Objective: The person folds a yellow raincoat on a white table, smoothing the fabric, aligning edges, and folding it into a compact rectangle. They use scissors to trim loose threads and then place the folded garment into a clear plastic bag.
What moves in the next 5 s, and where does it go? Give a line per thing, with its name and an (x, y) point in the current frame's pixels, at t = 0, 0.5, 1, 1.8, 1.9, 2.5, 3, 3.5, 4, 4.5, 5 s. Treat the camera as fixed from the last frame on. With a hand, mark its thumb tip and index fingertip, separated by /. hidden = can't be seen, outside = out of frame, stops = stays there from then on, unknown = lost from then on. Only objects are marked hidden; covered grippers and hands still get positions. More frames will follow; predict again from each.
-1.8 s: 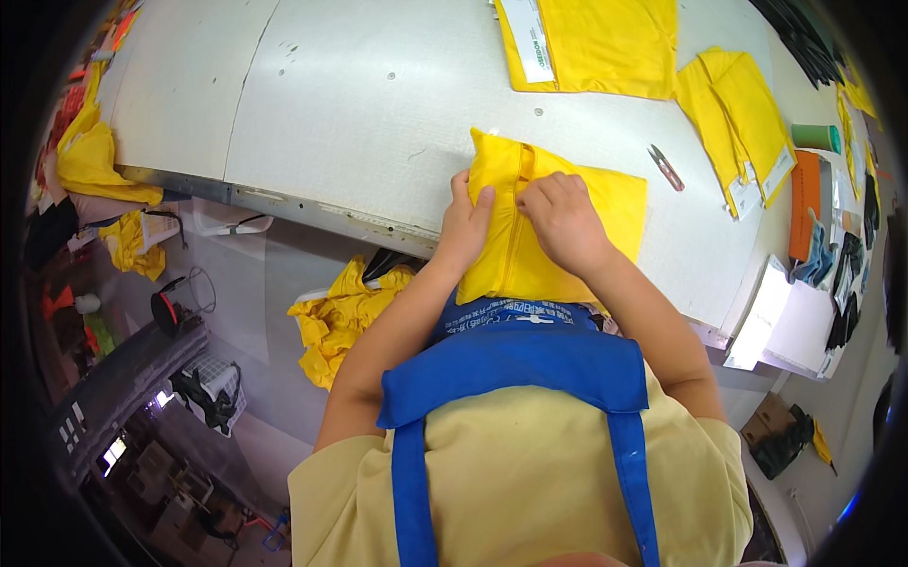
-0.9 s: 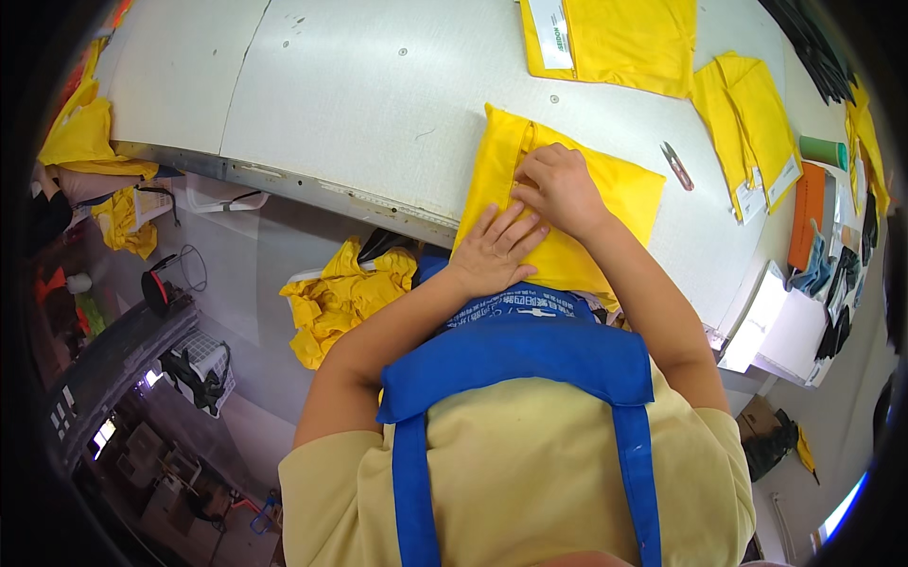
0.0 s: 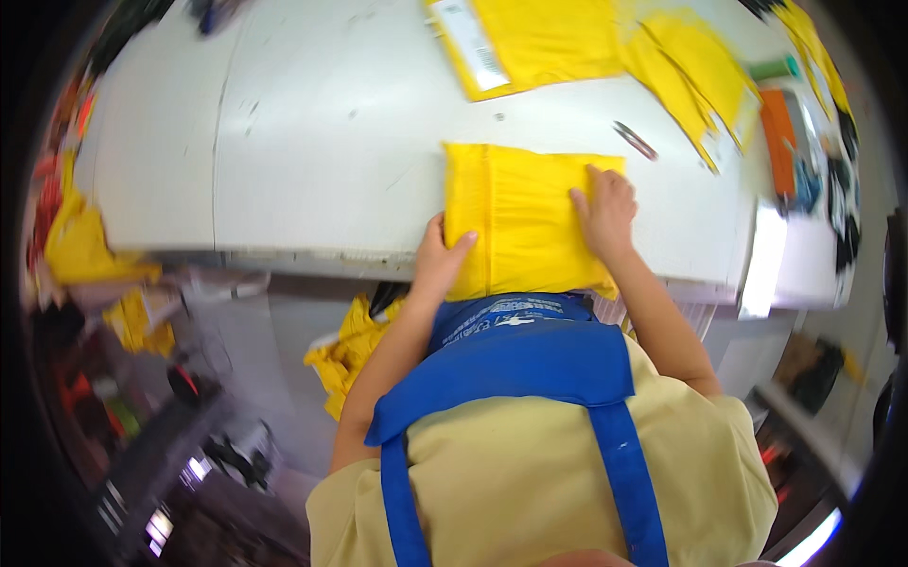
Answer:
yellow zippered raincoat pouch: (532, 223) (695, 345) (710, 336) hidden hidden hidden hidden hidden hidden hidden hidden
yellow hooded raincoat: hidden hidden hidden (386, 366) (400, 370) (376, 469) (233, 444) outside (464, 63) (449, 64) (485, 33)
left hand: (472, 237)/(455, 216) (637, 406)/(683, 367) (604, 339)/(613, 315) (436, 359)/(401, 362) (436, 361)/(416, 359) (375, 525)/(365, 510) (286, 439)/(229, 428) (299, 239)/(242, 195) (387, 222)/(334, 236) (369, 200)/(334, 155) (435, 194)/(413, 155)
right hand: (570, 191)/(585, 164) (682, 381)/(721, 365) (712, 380)/(709, 385) (580, 311)/(575, 299) (585, 307)/(581, 296) (436, 411)/(372, 385) unknown

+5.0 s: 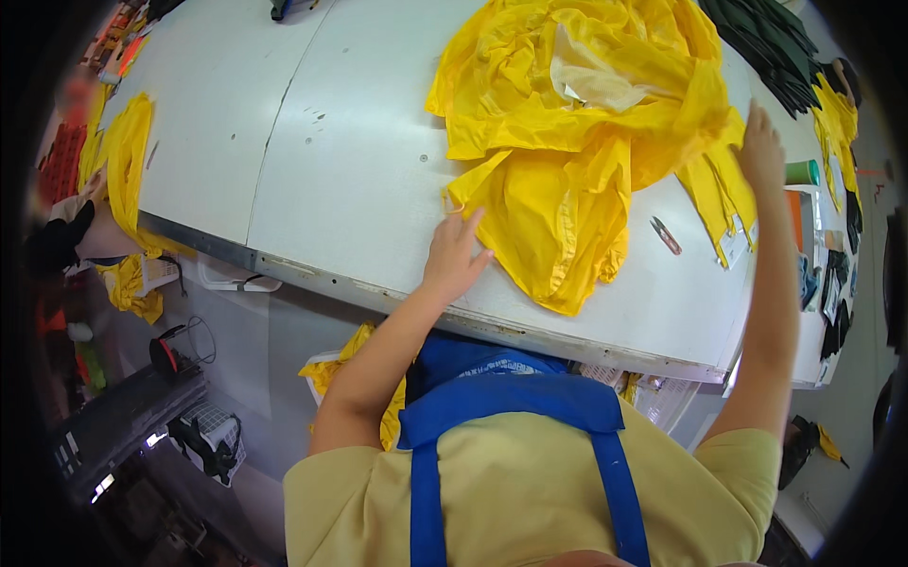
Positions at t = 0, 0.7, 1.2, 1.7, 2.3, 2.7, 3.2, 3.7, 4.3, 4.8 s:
yellow hooded raincoat: (575, 113) (581, 127) (570, 127) (555, 142) (565, 152) (564, 153) (565, 157) (562, 157) (549, 162) (543, 168)
red thread snips: (665, 235) (665, 235) (665, 235) (665, 235) (671, 234) (674, 234) (603, 251) (615, 249) (657, 233) hidden
left hand: (488, 250)/(478, 209) (533, 214)/(566, 209) (522, 229)/(494, 180) (537, 251)/(517, 203) (556, 228)/(553, 223) (547, 235)/(549, 228) (559, 252)/(566, 249) (571, 260)/(570, 256) (408, 187)/(406, 181) (416, 223)/(411, 218)
right hand: (741, 138)/(749, 102) (627, 270)/(623, 262) (573, 285)/(561, 261) (565, 216)/(575, 203) (665, 235)/(675, 214) (673, 239)/(678, 230) (597, 259)/(592, 242) (601, 250)/(599, 241) (638, 235)/(640, 227) (652, 283)/(675, 264)

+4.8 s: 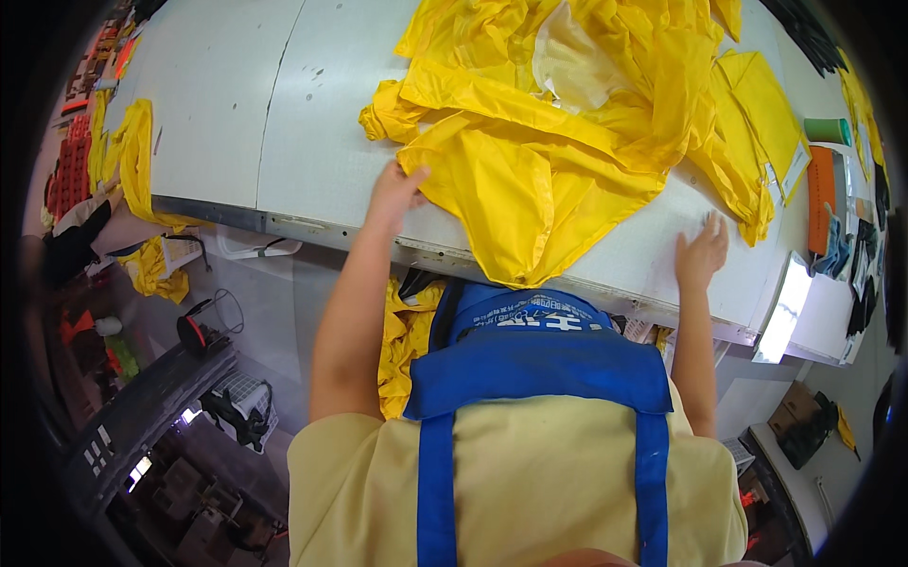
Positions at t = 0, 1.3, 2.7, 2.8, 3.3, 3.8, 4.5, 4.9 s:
yellow hooded raincoat: (560, 106) (556, 108) (573, 143) (570, 144) (572, 159) (572, 156) (569, 158) (563, 155)
left hand: (428, 168)/(423, 163) (507, 166)/(533, 139) (471, 213)/(456, 206) (454, 202)/(436, 195) (466, 229)/(475, 204) (490, 237)/(494, 193) (511, 200)/(507, 190) (442, 221)/(417, 200)
right hand: (683, 233)/(706, 213) (564, 259)/(573, 194) (541, 262)/(544, 256) (550, 282)/(549, 276) (644, 286)/(649, 264) (617, 256)/(623, 254) (520, 310)/(523, 294) (529, 247)/(540, 214)

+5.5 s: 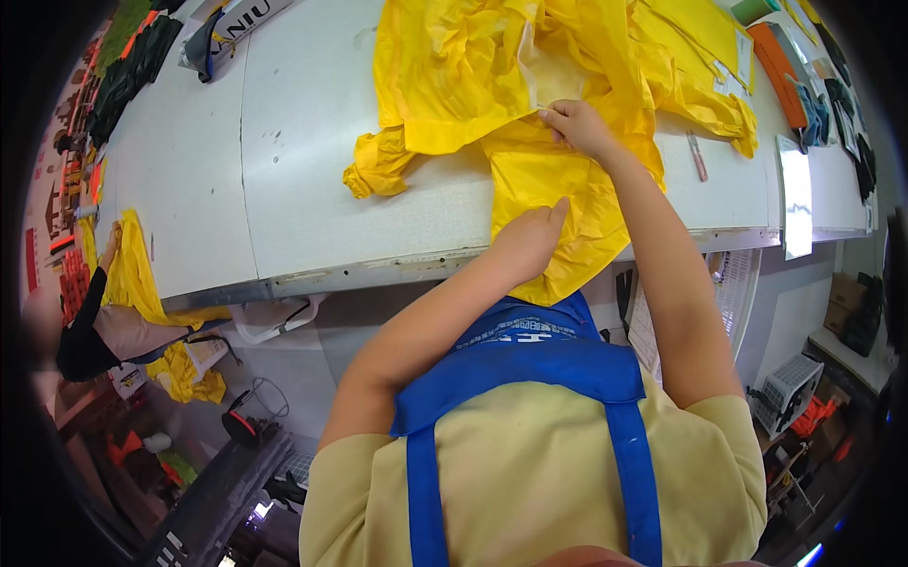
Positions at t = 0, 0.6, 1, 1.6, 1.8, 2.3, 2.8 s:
yellow hooded raincoat: (518, 102) (528, 108) (529, 98) (525, 97) (520, 98) (528, 45) (508, 35)
left hand: (548, 241)/(564, 199) (553, 233)/(574, 195) (554, 192)/(560, 142) (552, 199)/(572, 179) (543, 236)/(558, 197) (537, 192)/(538, 170) (535, 226)/(534, 221)
right hand: (541, 121)/(542, 120) (636, 226)/(653, 217) (570, 218)/(550, 195) (560, 227)/(545, 196) (595, 255)/(570, 224) (549, 209)/(566, 205) (551, 243)/(552, 221)

